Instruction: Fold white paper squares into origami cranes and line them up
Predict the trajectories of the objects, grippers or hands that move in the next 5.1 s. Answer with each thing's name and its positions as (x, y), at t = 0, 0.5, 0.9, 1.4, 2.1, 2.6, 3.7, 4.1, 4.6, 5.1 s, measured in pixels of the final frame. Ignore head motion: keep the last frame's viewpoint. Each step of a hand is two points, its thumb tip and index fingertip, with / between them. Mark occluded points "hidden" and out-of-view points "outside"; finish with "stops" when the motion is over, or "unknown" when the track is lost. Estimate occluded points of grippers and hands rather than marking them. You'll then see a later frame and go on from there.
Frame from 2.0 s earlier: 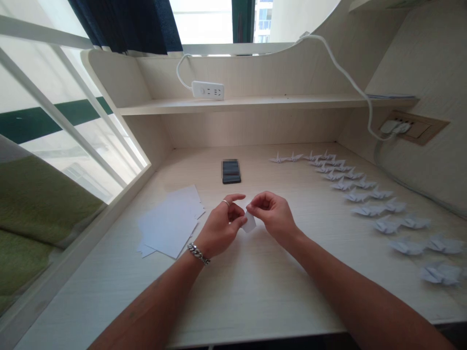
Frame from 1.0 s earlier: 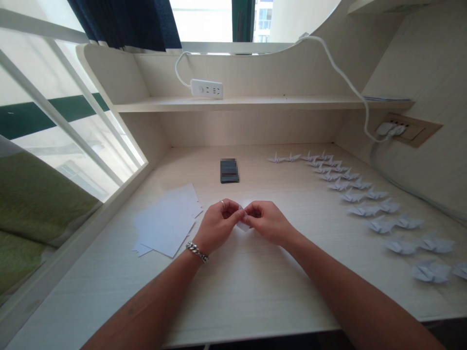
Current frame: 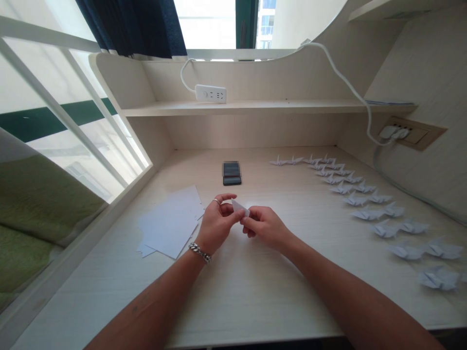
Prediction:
left hand: (245, 210)/(236, 198) (237, 202)/(223, 192) (225, 193)/(217, 190) (241, 202)/(241, 215) (248, 214)/(249, 210) (248, 214)/(250, 208) (239, 201)/(237, 205) (244, 210)/(234, 205) (245, 210)/(233, 202) (249, 212)/(242, 205)
right hand: (240, 219)/(246, 227) (237, 221)/(245, 229) (239, 221)/(246, 228) (241, 215)/(244, 224) (247, 207)/(244, 203) (244, 213)/(244, 206) (243, 219)/(238, 220) (243, 226)/(244, 222) (242, 210)/(246, 214) (244, 205)/(247, 215)

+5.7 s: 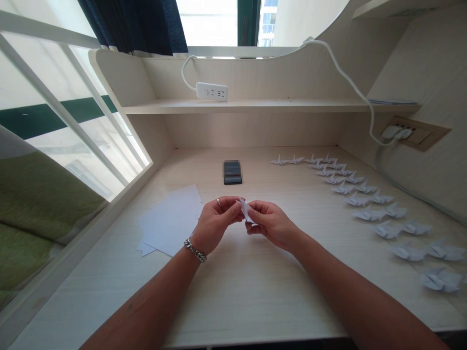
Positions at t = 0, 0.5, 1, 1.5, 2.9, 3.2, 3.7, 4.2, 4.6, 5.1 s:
left hand: (243, 205)/(244, 201) (242, 211)/(242, 206) (245, 210)/(239, 203) (249, 209)/(241, 204) (248, 210)/(243, 219) (250, 212)/(244, 220) (247, 210)/(243, 216) (248, 215)/(242, 203) (245, 211)/(236, 204) (246, 210)/(238, 205)
right hand: (248, 209)/(244, 213) (244, 210)/(241, 211) (246, 208)/(247, 206) (250, 198)/(246, 208) (247, 207)/(246, 203) (247, 208)/(250, 217) (243, 211)/(248, 216) (246, 223)/(249, 226) (246, 214)/(247, 216) (246, 211)/(245, 207)

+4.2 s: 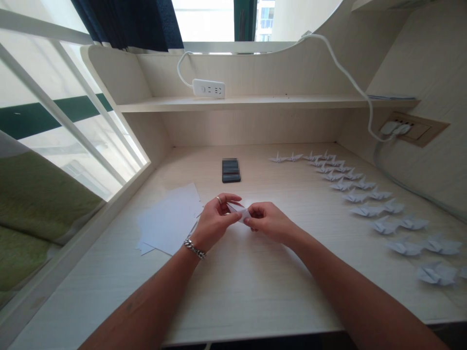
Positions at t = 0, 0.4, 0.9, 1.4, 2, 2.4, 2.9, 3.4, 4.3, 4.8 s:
left hand: (246, 213)/(240, 201) (242, 208)/(234, 202) (244, 207)/(236, 203) (244, 207)/(238, 200) (243, 206)/(239, 199) (244, 207)/(240, 201) (244, 208)/(241, 205) (246, 209)/(243, 206) (246, 210)/(243, 210) (245, 211)/(244, 211)
right hand: (245, 220)/(247, 223) (244, 212)/(245, 213) (244, 209)/(243, 204) (245, 207)/(242, 201) (247, 205)/(242, 200) (246, 206)/(243, 203) (245, 208)/(243, 205) stops

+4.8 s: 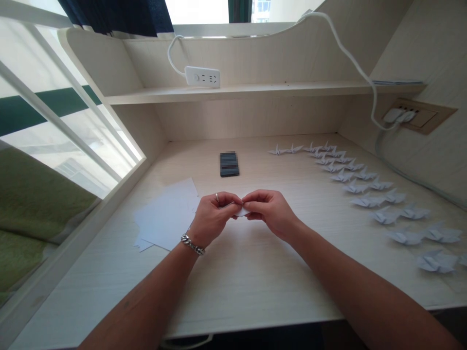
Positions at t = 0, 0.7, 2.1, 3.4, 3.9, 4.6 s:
left hand: (243, 205)/(242, 205) (244, 209)/(245, 208) (243, 203)/(236, 198) stops
right hand: (244, 206)/(243, 202) (244, 203)/(243, 203) (244, 202)/(245, 200) (247, 209)/(248, 198) (249, 207)/(250, 195) (251, 201)/(252, 194)

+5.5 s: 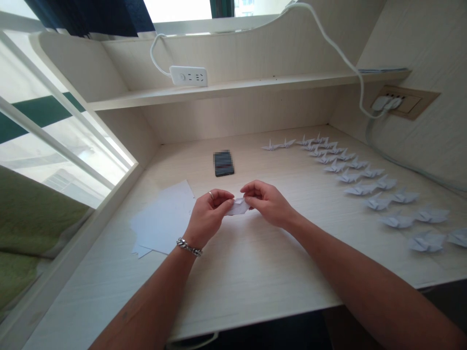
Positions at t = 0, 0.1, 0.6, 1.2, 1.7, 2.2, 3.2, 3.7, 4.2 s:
right hand: (246, 199)/(240, 194) (247, 197)/(241, 193) (239, 196)/(232, 202) (238, 203)/(236, 208) (239, 205)/(238, 203) (240, 208)/(239, 204) (242, 202)/(237, 202) (240, 204)/(236, 205) (243, 202)/(240, 209)

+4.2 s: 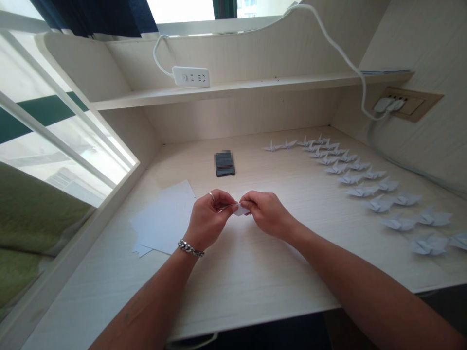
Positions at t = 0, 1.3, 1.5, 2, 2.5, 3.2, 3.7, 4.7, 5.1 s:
partly folded white paper crane: (241, 209) (240, 209) (239, 209) (239, 210) (238, 198) (240, 200) (235, 200) (236, 199) (239, 203)
left hand: (238, 207)/(233, 204) (238, 205)/(231, 201) (237, 204)/(230, 202) (237, 205)/(231, 200) (239, 200)/(235, 196) (241, 203)/(239, 201) (241, 203)/(234, 193) (240, 204)/(233, 197) (240, 205)/(236, 204)
right hand: (244, 203)/(241, 210) (243, 202)/(243, 210) (242, 201)/(243, 209) (245, 204)/(242, 209) (242, 196)/(241, 201) (241, 203)/(238, 192) (243, 198)/(236, 191) (240, 202)/(237, 200) (239, 204)/(239, 203)

